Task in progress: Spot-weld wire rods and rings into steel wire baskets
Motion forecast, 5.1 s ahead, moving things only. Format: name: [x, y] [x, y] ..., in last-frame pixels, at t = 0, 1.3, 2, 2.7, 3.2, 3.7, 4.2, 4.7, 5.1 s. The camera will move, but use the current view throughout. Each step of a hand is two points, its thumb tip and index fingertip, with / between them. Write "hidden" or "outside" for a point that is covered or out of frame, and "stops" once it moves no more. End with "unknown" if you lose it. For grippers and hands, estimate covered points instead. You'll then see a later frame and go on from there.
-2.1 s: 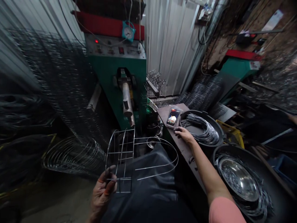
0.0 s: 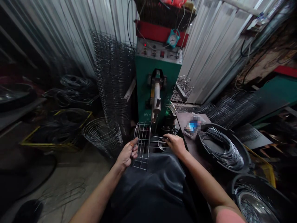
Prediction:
steel wire basket with loop handles: [143, 146] [147, 134] [148, 133] [149, 134] [151, 133] [149, 131] stops
left hand: [138, 138]/[137, 144] [145, 129]/[143, 132] [147, 125]/[145, 129] [146, 128]/[145, 128] [149, 127]/[146, 129] [147, 125]/[145, 128] [147, 124]/[145, 125] [147, 121]/[145, 124] [148, 120]/[145, 124]
right hand: [163, 140]/[162, 138] [159, 127]/[158, 128] [160, 124]/[159, 124] [167, 129]/[164, 129] [162, 128]/[163, 129] [162, 125]/[163, 127] [161, 123]/[163, 125] stops

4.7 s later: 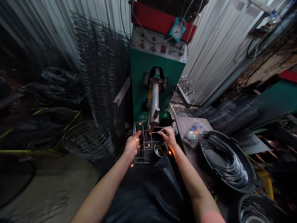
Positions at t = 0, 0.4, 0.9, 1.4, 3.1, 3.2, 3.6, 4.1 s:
steel wire basket with loop handles: [143, 143] [143, 142] [143, 141] [139, 153] outside outside outside [126, 214]
left hand: [142, 131]/[140, 134] [142, 130]/[140, 134] [142, 131]/[138, 136] [129, 147]/[127, 154] [130, 146]/[130, 141] [125, 153]/[125, 144] outside/[109, 222] outside/[118, 218]
right hand: [158, 131]/[160, 133] [159, 130]/[161, 133] [158, 131]/[161, 133] [169, 145]/[170, 136] [145, 155]/[154, 157] [145, 155]/[154, 156] [141, 173]/[138, 179] [136, 189]/[136, 175]

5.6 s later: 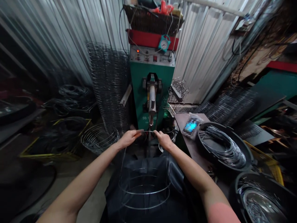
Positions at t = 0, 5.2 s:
steel wire basket with loop handles: [145, 183] [127, 163]
left hand: [141, 134]/[143, 131] [118, 173]/[118, 166]

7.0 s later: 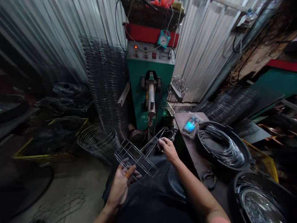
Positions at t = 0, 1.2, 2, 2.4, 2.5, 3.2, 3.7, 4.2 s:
steel wire basket with loop handles: [136, 160] [138, 145] [137, 146] [134, 142] [135, 144] [133, 143] [134, 142] [135, 150]
short steel wire piece: [160, 141] [154, 127] hidden hidden hidden hidden hidden hidden
left hand: [135, 167]/[128, 159] [136, 145]/[129, 143] [136, 144]/[130, 142] [133, 141]/[127, 138] [133, 141]/[127, 138] [130, 139]/[126, 136] [131, 138]/[126, 136] [131, 150]/[126, 145]
right hand: [159, 139]/[159, 145] [154, 127]/[154, 130] [155, 126]/[153, 125] [154, 125]/[154, 126] [154, 125]/[154, 125] [152, 124]/[152, 124] [153, 124]/[152, 124] [164, 136]/[163, 132]

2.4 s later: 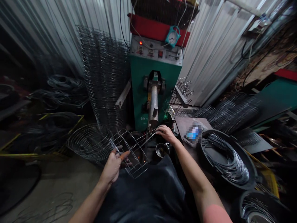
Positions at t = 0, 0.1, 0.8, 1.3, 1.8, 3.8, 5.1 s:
steel wire basket with loop handles: [130, 152] [131, 154] [130, 153] [130, 152] [131, 163] [137, 174] [127, 180]
left hand: [130, 152]/[122, 147] [130, 152]/[123, 147] [127, 149]/[121, 144] [127, 148]/[122, 144] [126, 164]/[121, 157] [131, 182]/[127, 173] [122, 193]/[119, 181]
right hand: [155, 133]/[154, 133] [155, 132]/[154, 132] [153, 131]/[152, 131] [153, 130]/[152, 130] [166, 148]/[164, 142] outside [155, 157]/[157, 162]

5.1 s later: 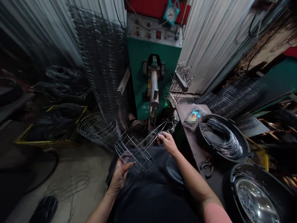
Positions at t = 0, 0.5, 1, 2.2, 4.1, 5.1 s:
steel wire basket with loop handles: [135, 153] [135, 157] [135, 151] [136, 135] hidden hidden
short steel wire piece: [161, 134] [157, 135] [157, 129] hidden hidden hidden
left hand: [131, 162]/[128, 155] [151, 143]/[145, 133] [155, 134]/[151, 131] [152, 120]/[149, 120] unknown
right hand: [158, 134]/[159, 139] [156, 134]/[157, 139] [157, 129]/[157, 133] [150, 140]/[148, 140] unknown

